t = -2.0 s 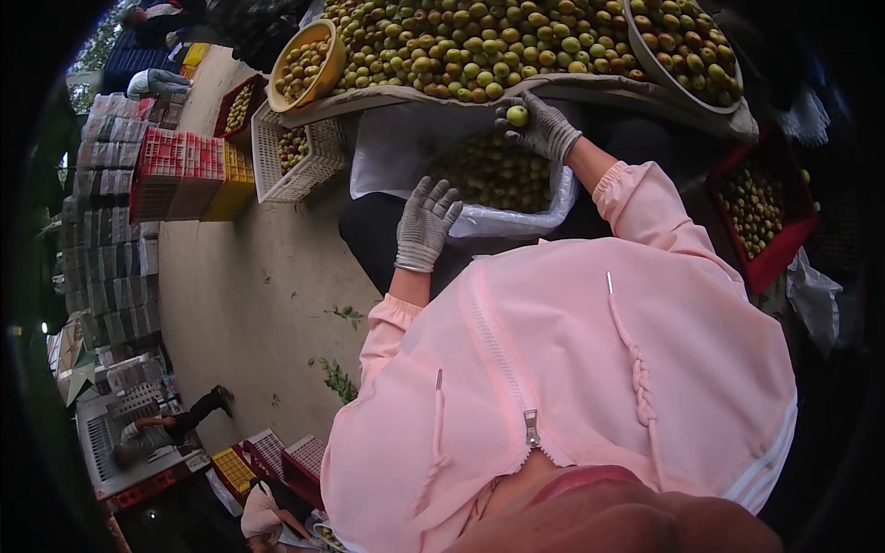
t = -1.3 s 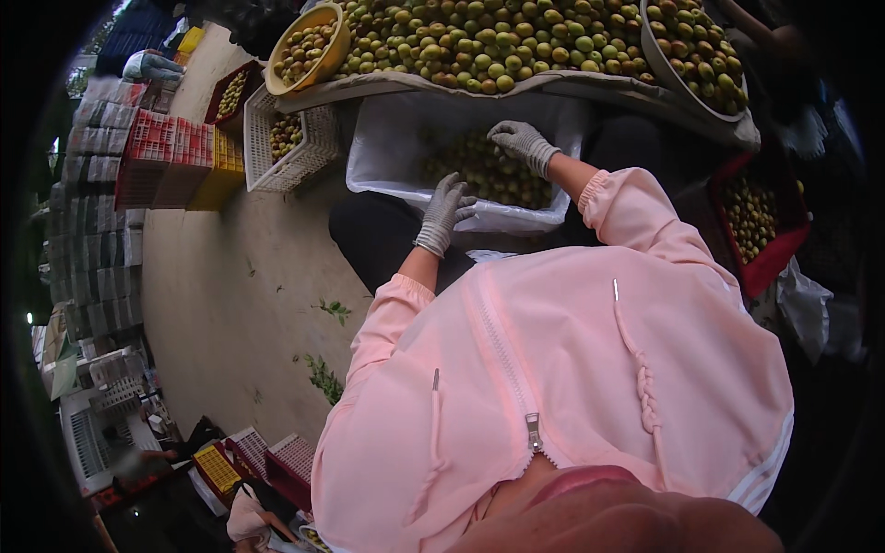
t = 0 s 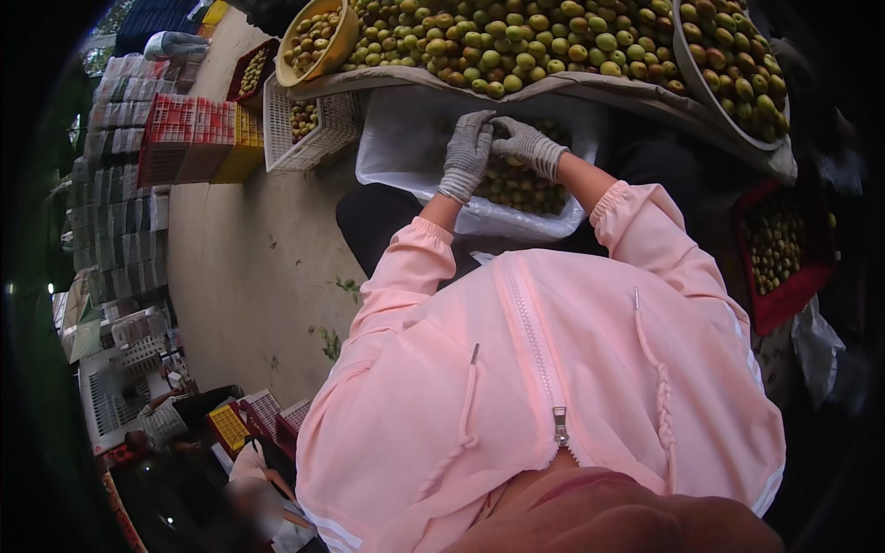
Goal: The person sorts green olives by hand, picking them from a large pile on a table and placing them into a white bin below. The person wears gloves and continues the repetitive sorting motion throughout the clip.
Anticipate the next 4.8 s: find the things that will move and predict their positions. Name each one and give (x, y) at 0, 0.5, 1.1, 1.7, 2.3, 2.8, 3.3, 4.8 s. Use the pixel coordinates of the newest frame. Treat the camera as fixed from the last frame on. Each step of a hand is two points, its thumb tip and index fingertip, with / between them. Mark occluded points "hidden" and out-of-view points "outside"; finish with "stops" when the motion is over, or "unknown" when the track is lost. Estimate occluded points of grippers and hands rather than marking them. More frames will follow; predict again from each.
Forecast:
handful of green olives: hidden (508, 151) (496, 137) (502, 160) (490, 141) (476, 114) hidden hidden
left hand: (486, 127)/(488, 115) (452, 95)/(446, 82) (444, 48)/(433, 41) (493, 157)/(482, 123) (403, 112)/(409, 96) (379, 82)/(377, 74) (338, 91)/(345, 80) (477, 91)/(475, 90)
right hand: (485, 147)/(487, 125) (494, 124)/(485, 134) (485, 106)/(480, 114) (485, 127)/(479, 143) (494, 100)/(470, 127) (467, 85)/(462, 105) (329, 10)/(336, 16) (515, 89)/(514, 77)

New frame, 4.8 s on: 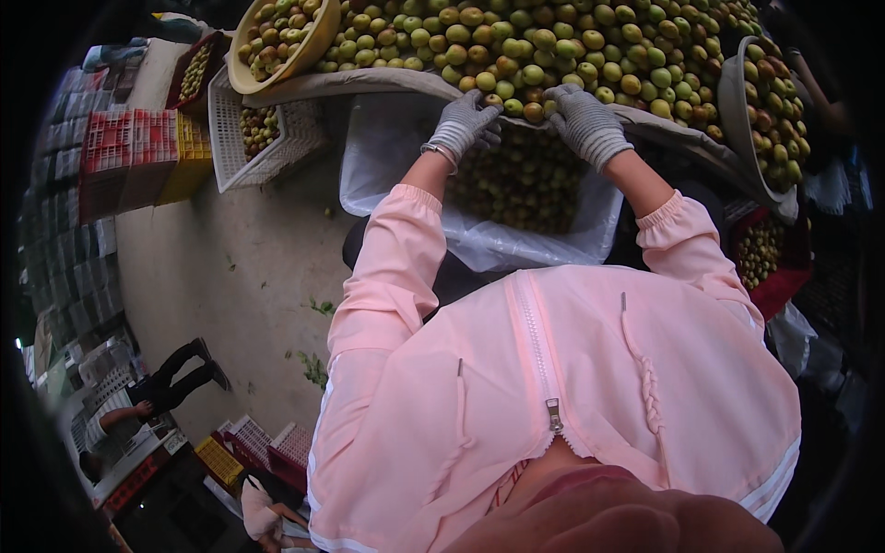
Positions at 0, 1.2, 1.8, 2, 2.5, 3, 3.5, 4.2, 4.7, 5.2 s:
yellow-brown olive: hidden (466, 102) (471, 135) (469, 138) hidden hidden hidden hidden hidden hidden
left hand: (501, 107)/(492, 102) (474, 116)/(466, 94) (478, 150)/(471, 128) (475, 153)/(468, 130) (444, 86)/(455, 70) (441, 55)/(443, 52) (449, 57)/(449, 52) (470, 65)/(468, 51) (449, 59)/(452, 57) (470, 62)/(479, 64)
right hand: (552, 112)/(550, 96) (530, 182)/(534, 179) (773, 238)/(764, 226) (779, 244)/(772, 230) (579, 89)/(586, 72) (541, 91)/(537, 73) (507, 60)/(501, 38) (529, 51)/(526, 35) (567, 46)/(568, 38) (555, 82)/(551, 68)

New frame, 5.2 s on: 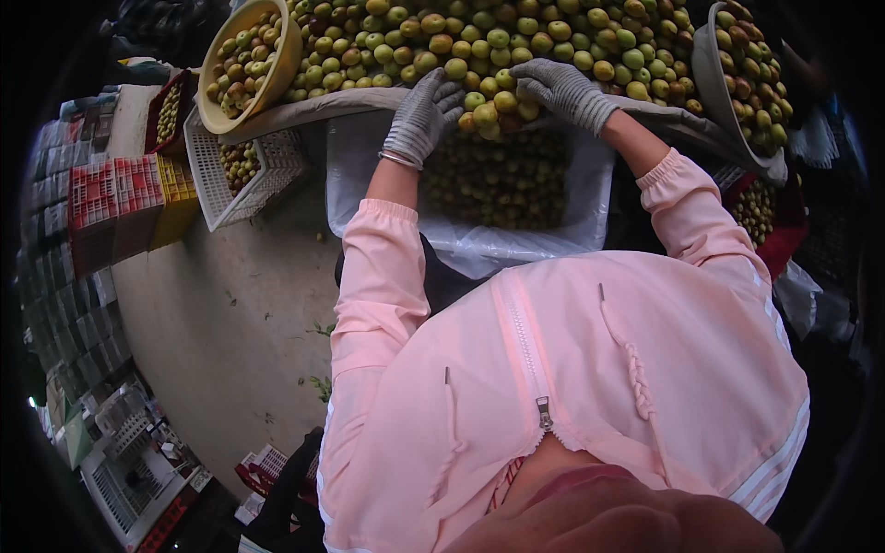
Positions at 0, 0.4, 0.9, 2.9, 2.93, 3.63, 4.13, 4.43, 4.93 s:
bunch of green and yellow olives: hidden hidden (471, 96) (493, 111) (492, 115) hidden hidden hidden hidden
left hand: (438, 71)/(447, 71) (423, 73)/(431, 74) (416, 74)/(421, 67) (442, 75)/(450, 68) (445, 77)/(453, 69) (443, 103)/(461, 96) (415, 70)/(396, 50) (405, 73)/(397, 63) (395, 75)/(400, 74)
right hand: (526, 78)/(520, 64) (510, 70)/(505, 54) (480, 70)/(477, 53) (502, 77)/(495, 66) (500, 78)/(493, 68) (519, 82)/(513, 82) (512, 54)/(521, 32) (463, 87)/(459, 61) (540, 68)/(534, 59)

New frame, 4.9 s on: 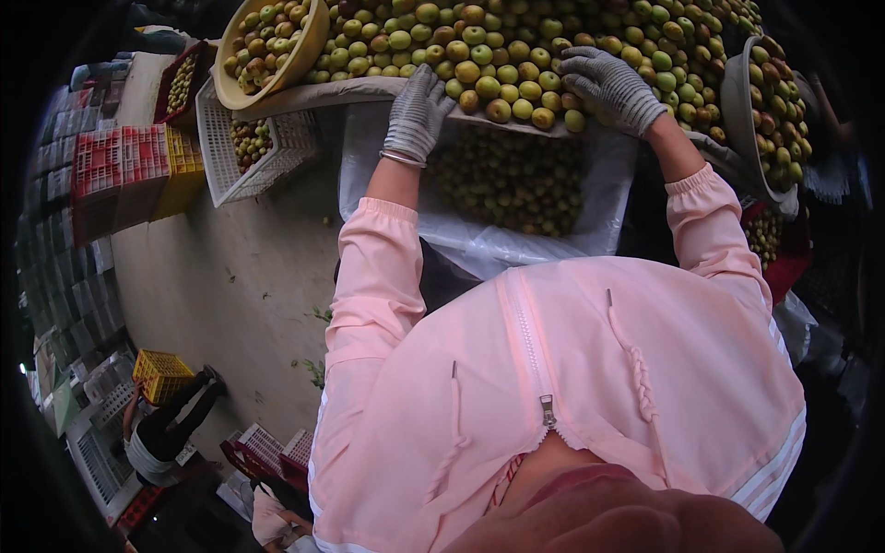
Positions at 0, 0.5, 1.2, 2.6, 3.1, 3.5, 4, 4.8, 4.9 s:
handful of yellow-green olives: hidden hidden hidden (540, 113) (523, 119) (519, 134) hidden hidden hidden
left hand: (425, 67)/(429, 66) (438, 69)/(447, 68) (467, 75)/(487, 78) (522, 102)/(517, 83) (498, 99)/(504, 93) (496, 106)/(507, 108) (414, 64)/(430, 57) (428, 63)/(433, 62) (429, 68)/(434, 65)
right hand: (573, 78)/(567, 68) (585, 82)/(584, 71) (528, 72)/(518, 75) (547, 100)/(527, 85) (522, 95)/(515, 89) (519, 109)/(511, 104) (638, 50)/(644, 47) (532, 65)/(542, 44) (527, 71)/(536, 53)

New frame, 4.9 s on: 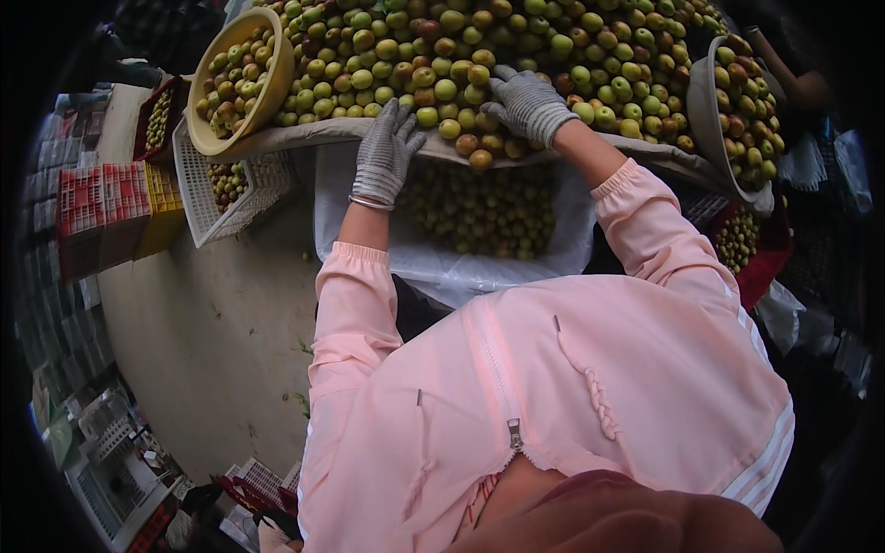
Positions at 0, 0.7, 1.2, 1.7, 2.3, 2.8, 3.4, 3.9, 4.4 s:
left hand: (391, 106)/(397, 100) (386, 117)/(396, 108) (383, 113)/(392, 102) (389, 116)/(396, 104) (379, 117)/(388, 101) (408, 112)/(410, 97) (398, 104)/(405, 94) (404, 110)/(409, 106) (413, 117)/(421, 118)
right hand: (488, 100)/(496, 80) (527, 60)/(533, 40) (453, 50)/(449, 43) (697, 182)/(697, 169) outside (675, 159)/(672, 152) (637, 151)/(635, 132) (513, 148)/(508, 133) (508, 155)/(495, 135)

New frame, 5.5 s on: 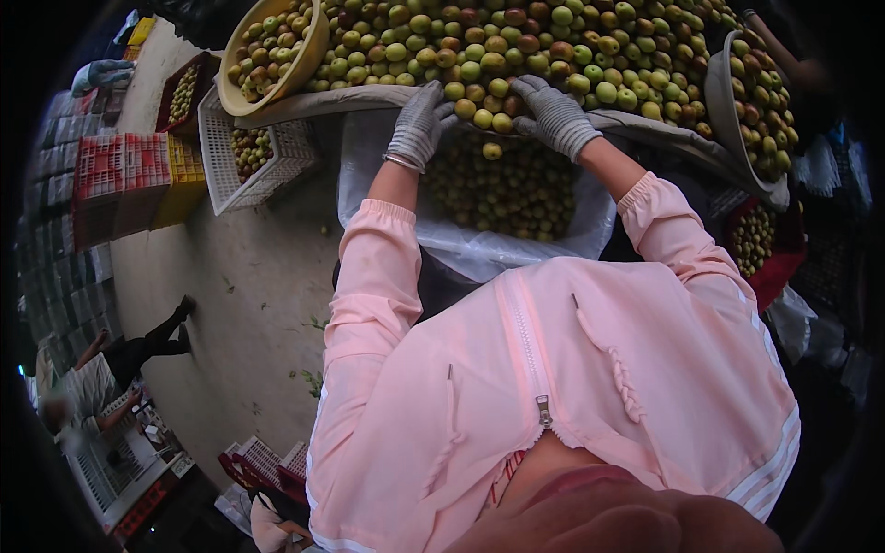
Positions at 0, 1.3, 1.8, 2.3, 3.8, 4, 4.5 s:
left hand: (436, 81)/(441, 81) (440, 80)/(451, 77) (444, 80)/(451, 79) (485, 119)/(486, 90) (422, 77)/(427, 71) stops
right hand: (520, 114)/(517, 81) (493, 81)/(485, 75) (554, 85)/(550, 78) (506, 95)/(498, 86) (482, 105)/(469, 87) (523, 111)/(513, 100) (612, 78)/(613, 72)

